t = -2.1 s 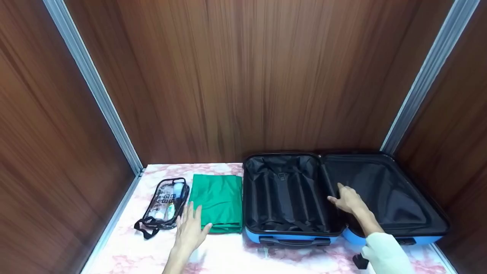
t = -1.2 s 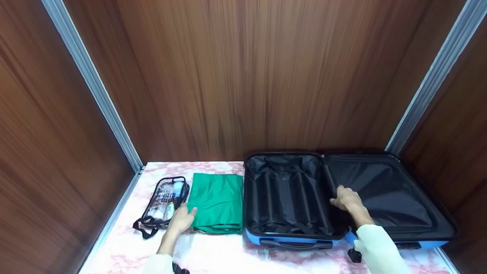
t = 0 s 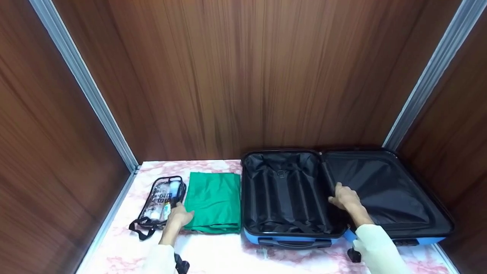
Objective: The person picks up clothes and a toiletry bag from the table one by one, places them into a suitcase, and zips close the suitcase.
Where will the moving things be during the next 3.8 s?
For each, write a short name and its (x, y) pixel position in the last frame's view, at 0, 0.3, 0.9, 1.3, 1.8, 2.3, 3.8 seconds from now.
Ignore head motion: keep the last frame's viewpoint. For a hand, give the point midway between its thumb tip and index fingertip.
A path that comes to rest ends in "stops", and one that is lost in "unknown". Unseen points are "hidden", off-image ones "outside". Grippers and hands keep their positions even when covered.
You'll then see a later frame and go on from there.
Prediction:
bright green folded garment: (213, 202) (213, 202) (213, 201) (213, 201) (213, 201) (213, 201) (215, 187)
left hand: (189, 203) (189, 205) (193, 204) (195, 200) (199, 195) (201, 194) (208, 168)

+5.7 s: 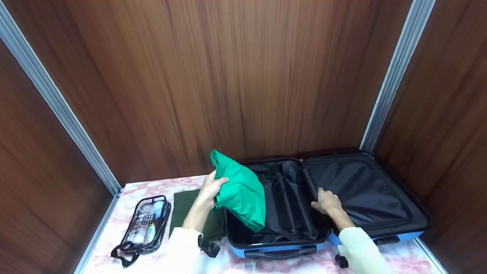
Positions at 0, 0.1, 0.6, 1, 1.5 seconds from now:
bright green folded garment: (240, 191) (243, 191) (256, 190) (268, 189) (279, 189)
left hand: (232, 172) (234, 172) (247, 172) (258, 173) (269, 171)

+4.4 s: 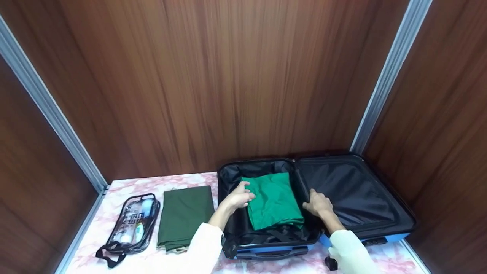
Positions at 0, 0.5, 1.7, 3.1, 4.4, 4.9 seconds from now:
left hand: (256, 188) (241, 182) (200, 202) (167, 223) (175, 215) (178, 216)

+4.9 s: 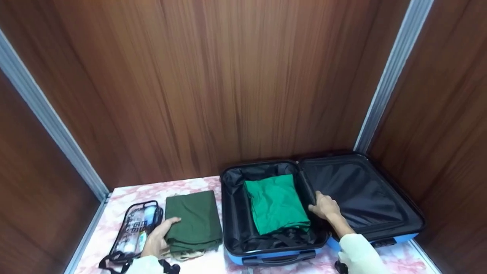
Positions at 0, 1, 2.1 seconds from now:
dark olive folded garment: (193, 220) (192, 218) (194, 208)
left hand: (182, 223) (181, 214) (192, 197)

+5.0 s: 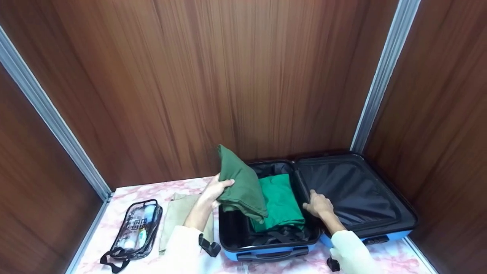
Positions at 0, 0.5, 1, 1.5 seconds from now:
dark olive folded garment: (242, 185) (256, 187) (266, 188) (276, 188)
left hand: (238, 174) (252, 176) (261, 175) (270, 175)

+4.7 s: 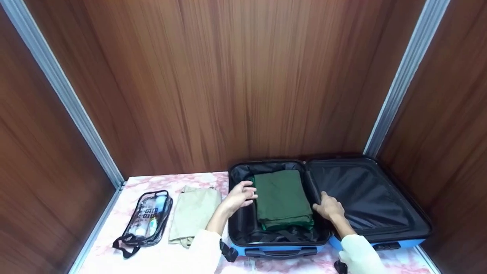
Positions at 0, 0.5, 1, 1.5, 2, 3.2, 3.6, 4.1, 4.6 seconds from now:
left hand: (257, 186) (240, 183) (224, 183) (208, 189) (195, 198) (184, 215) (184, 217) (189, 219) (194, 218)

